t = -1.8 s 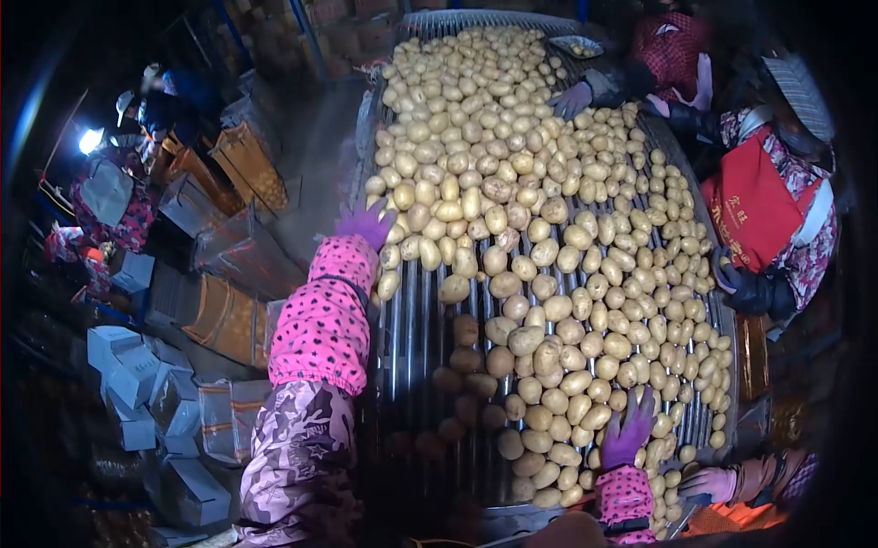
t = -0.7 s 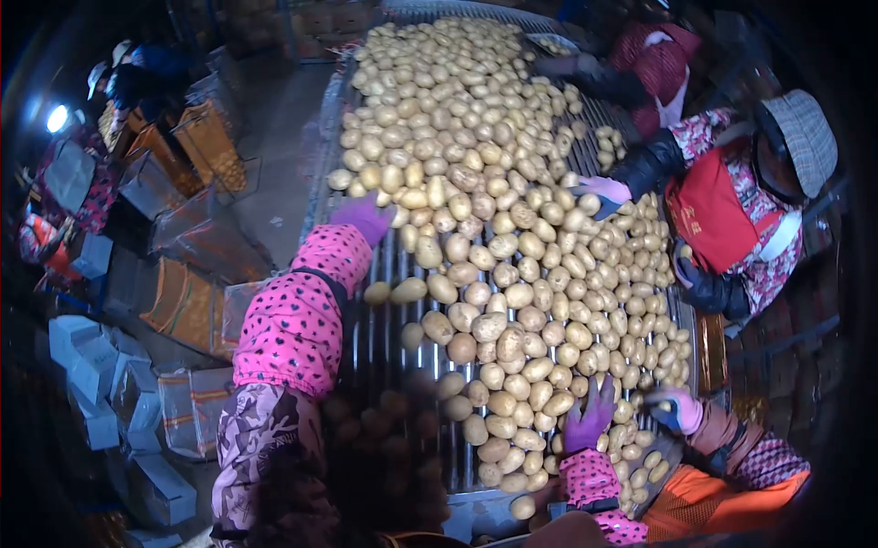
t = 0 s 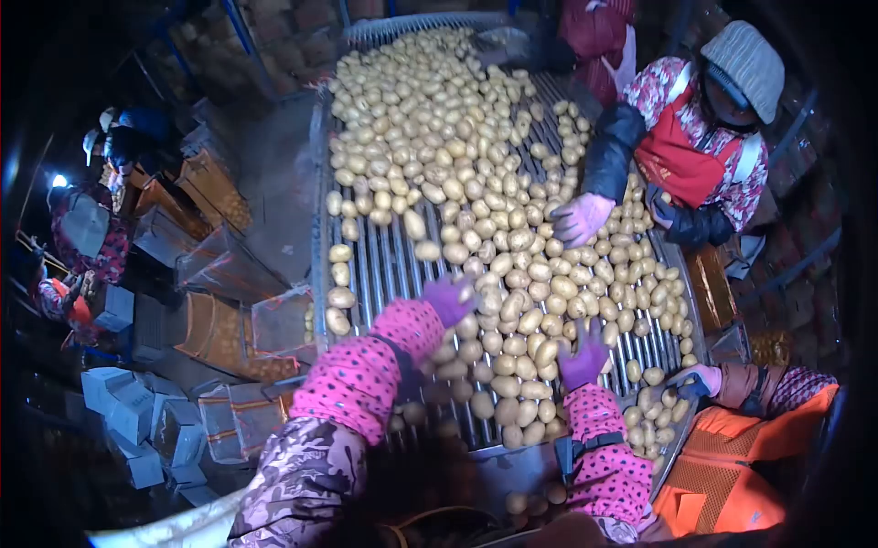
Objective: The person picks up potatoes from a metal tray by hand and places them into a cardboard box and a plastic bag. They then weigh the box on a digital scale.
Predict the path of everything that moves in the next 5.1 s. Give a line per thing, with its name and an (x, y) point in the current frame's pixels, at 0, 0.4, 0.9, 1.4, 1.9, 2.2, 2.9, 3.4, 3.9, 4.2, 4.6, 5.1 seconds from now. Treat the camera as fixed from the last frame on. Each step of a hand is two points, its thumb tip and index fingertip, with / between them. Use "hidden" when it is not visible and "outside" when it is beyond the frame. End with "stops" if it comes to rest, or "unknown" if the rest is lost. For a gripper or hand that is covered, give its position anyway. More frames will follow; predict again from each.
bunch of small potatoes: hidden hidden hidden hidden hidden hidden hidden hidden hidden hidden (444, 406) (420, 442)
loose heap of yellow potatoes: (519, 349) (510, 420) (512, 476) (528, 513) (519, 498) (531, 482) (475, 477) hidden hidden hidden hidden hidden
left hand: (474, 318)/(476, 289) (492, 439)/(494, 395) (458, 505)/(475, 477) (481, 498)/(504, 474) (445, 526)/(464, 501) (491, 524)/(505, 508) (405, 502)/(404, 472) (419, 486)/(421, 466) (413, 463)/(425, 454) (415, 448)/(427, 442) (397, 457)/(412, 440) (387, 481)/(392, 467)
right hand: (556, 347)/(575, 321) (524, 424)/(545, 394) (467, 512)/(495, 495) outside (521, 542)/(561, 528) (477, 529)/(500, 510) (450, 531)/(465, 512) (445, 475)/(452, 463) (450, 412)/(456, 408) (446, 371)/(454, 358) (435, 411)/(439, 401) (359, 406)/(352, 380)

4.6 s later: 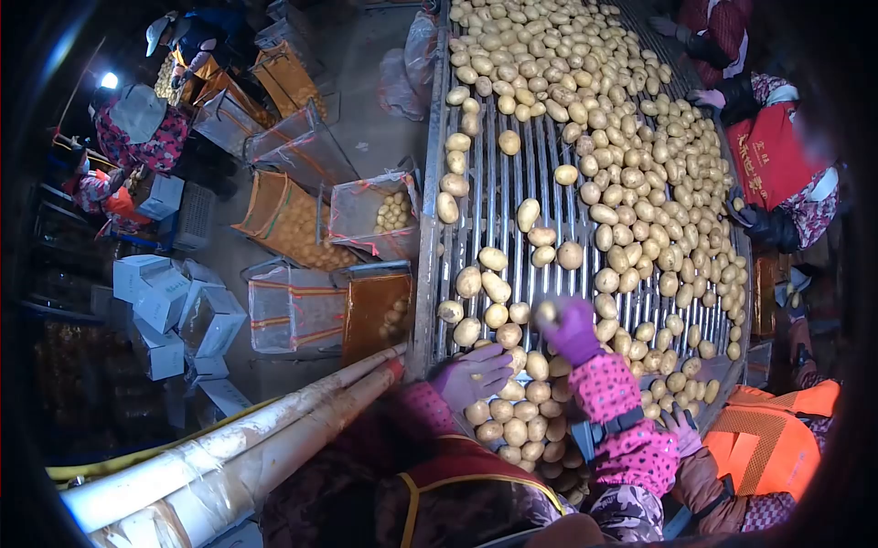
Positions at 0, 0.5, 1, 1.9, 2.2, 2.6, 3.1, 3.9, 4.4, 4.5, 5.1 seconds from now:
bunch of small potatoes: (547, 314) (510, 349) (476, 379) (486, 386) (488, 383) (479, 380) (494, 381) (503, 389) (465, 440) (454, 439) (382, 412)
left hand: (488, 361)/(503, 346) (463, 388)/(472, 373) (476, 371)/(491, 371) (496, 392)/(506, 380) (501, 388)/(504, 381) (484, 365)/(495, 374) (501, 362)/(512, 376) (516, 372)/(517, 386) (469, 424)/(486, 432) (454, 424)/(473, 428) (364, 392)/(394, 394)
right hand: (538, 317)/(542, 308) (451, 301)/(449, 272) (567, 402)/(588, 381) (585, 318)/(597, 299) (558, 335)/(560, 315) (617, 227)/(639, 207) (638, 331)/(651, 315) (530, 475)/(554, 457) (576, 470)/(595, 467) (522, 455)/(537, 447) (549, 442)/(577, 434)

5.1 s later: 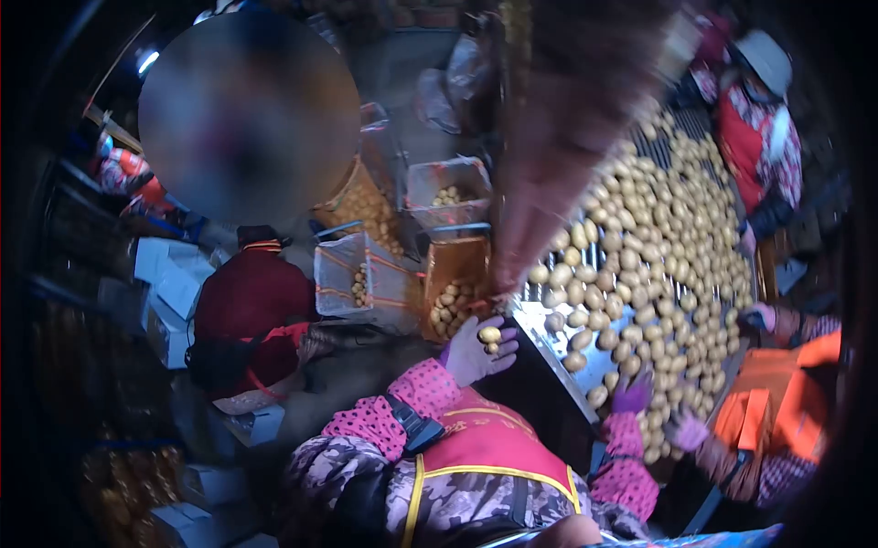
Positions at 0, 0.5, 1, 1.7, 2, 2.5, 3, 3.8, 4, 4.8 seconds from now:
bunch of small potatoes: (490, 338) (431, 325) (401, 316) hidden hidden hidden hidden hidden hidden hidden
left hand: (474, 316)/(500, 320) (424, 305)/(444, 325) (393, 308)/(409, 315) (381, 309)/(391, 312) (470, 338)/(477, 342) (552, 374)/(571, 353) (577, 379)/(599, 356) (612, 435)/(632, 423) (592, 360)/(604, 343) (627, 373)/(640, 335)
right hand: (624, 372)/(645, 363) (551, 353)/(568, 334) (548, 347)/(559, 332) (549, 349)/(557, 331) (543, 355)/(558, 339) (608, 436)/(629, 423) (608, 403)/(628, 381) (623, 422)/(643, 413) (627, 403)/(644, 385) (609, 429)/(628, 419)

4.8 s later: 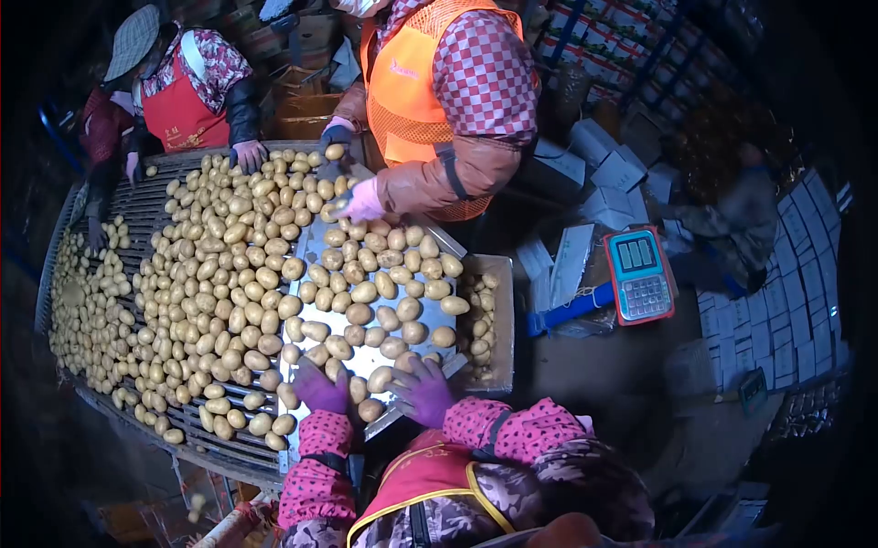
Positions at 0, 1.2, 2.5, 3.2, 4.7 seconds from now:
left hand: (343, 373)/(303, 357) (289, 445)/(262, 435) (302, 431)/(275, 418) (378, 380)/(365, 353) (306, 425)/(312, 416)
right hand: (399, 406)/(388, 385) (399, 407)/(390, 387) (407, 392)/(403, 369) (432, 381)/(431, 361) (318, 339)/(304, 322)

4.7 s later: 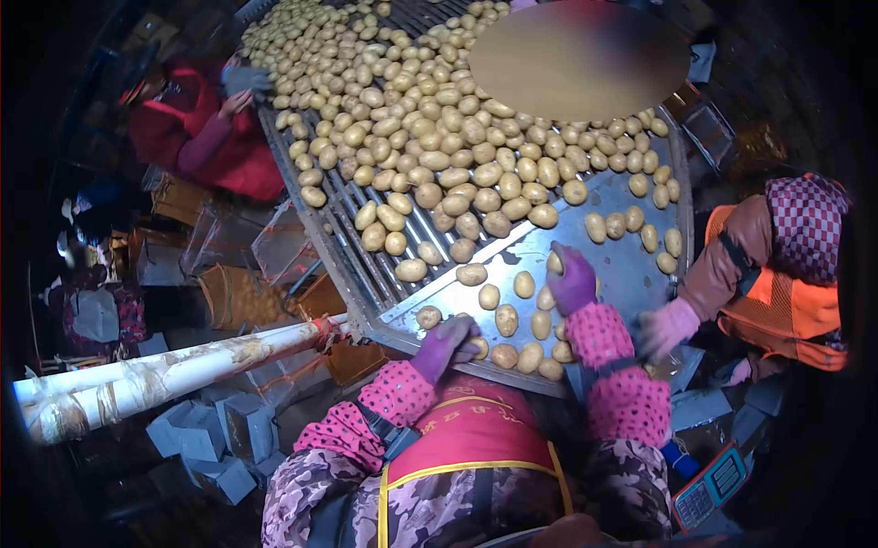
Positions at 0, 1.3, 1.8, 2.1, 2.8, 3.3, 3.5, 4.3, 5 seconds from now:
handful of large potatoes: (475, 348) (428, 359) (406, 339) (426, 323) (403, 314) (410, 335) (405, 340) (359, 366) (357, 411)
oval yellow potato: hidden hidden hidden hidden (409, 257) (409, 257) (409, 257) (396, 267) (381, 304)
left hand: (462, 326)/(468, 317) (425, 343)/(440, 330) (406, 332)/(417, 317) (428, 330)/(421, 304) (414, 316)/(414, 295) (396, 309)/(399, 316) (390, 316)/(388, 328) (342, 353)/(343, 358) (328, 406)/(336, 413)
right hand: (543, 271)/(547, 245) (505, 317)/(507, 301) (464, 344)/(457, 319) (460, 337)/(460, 316) (447, 325)/(451, 305) (453, 319)/(458, 294) (437, 337)/(438, 307) (396, 272)/(403, 254) (388, 306)/(380, 289)

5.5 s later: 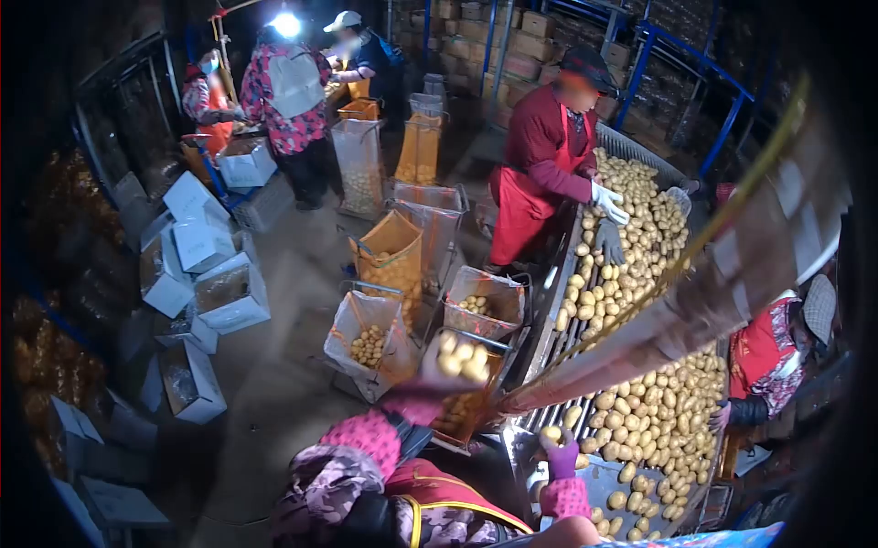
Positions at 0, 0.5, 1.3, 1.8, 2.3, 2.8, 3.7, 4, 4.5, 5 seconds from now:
oval yellow potato: (551, 436) (439, 423) hidden hidden hidden hidden hidden hidden hidden hidden
left hand: (450, 332)/(476, 335) (451, 441)/(465, 425) (460, 406)/(460, 406) (535, 480)/(557, 462) (541, 483)/(563, 461) (541, 485)/(562, 464) (540, 474)/(554, 457) (554, 493)/(573, 480) outside (582, 513)/(599, 506)
right hand: (539, 436)/(549, 430) (431, 435)/(450, 410) (490, 485)/(508, 481) (531, 523)/(544, 519) (588, 545)/(601, 544) (586, 508)/(596, 504) (556, 541)/(562, 536) outside outside outside

